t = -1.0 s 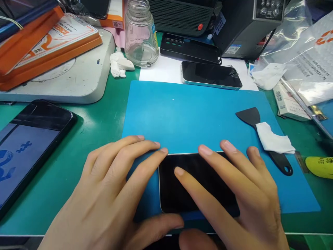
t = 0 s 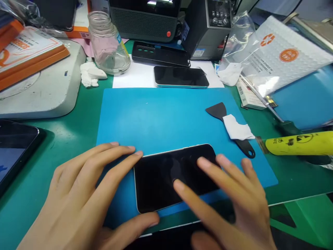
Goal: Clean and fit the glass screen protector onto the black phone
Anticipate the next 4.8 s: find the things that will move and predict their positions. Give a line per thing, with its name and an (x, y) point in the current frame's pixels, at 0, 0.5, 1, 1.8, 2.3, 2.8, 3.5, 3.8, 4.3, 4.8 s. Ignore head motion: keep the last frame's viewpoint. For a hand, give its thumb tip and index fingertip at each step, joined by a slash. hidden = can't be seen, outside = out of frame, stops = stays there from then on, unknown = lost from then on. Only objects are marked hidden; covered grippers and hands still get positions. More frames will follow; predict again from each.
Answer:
black plastic scraper: (228, 126) (228, 126) (233, 126) (233, 120) (217, 204) (192, 219) (184, 213) (192, 233) (188, 211) (252, 147)
white folded cleaning wipe: (237, 129) (237, 129) (243, 137) (225, 155) stops
left hand: (148, 207)/(139, 155) (143, 202)/(134, 155) (148, 200)/(138, 157) (147, 198)/(137, 159) (147, 207)/(140, 169) (149, 209)/(142, 163) (149, 208)/(143, 163) (149, 209)/(143, 164) (151, 209)/(143, 162) (153, 203)/(138, 156)
right hand: (187, 235)/(174, 188) (262, 149)/(259, 126) (266, 158)/(255, 151) (250, 133)/(241, 129) outside unknown

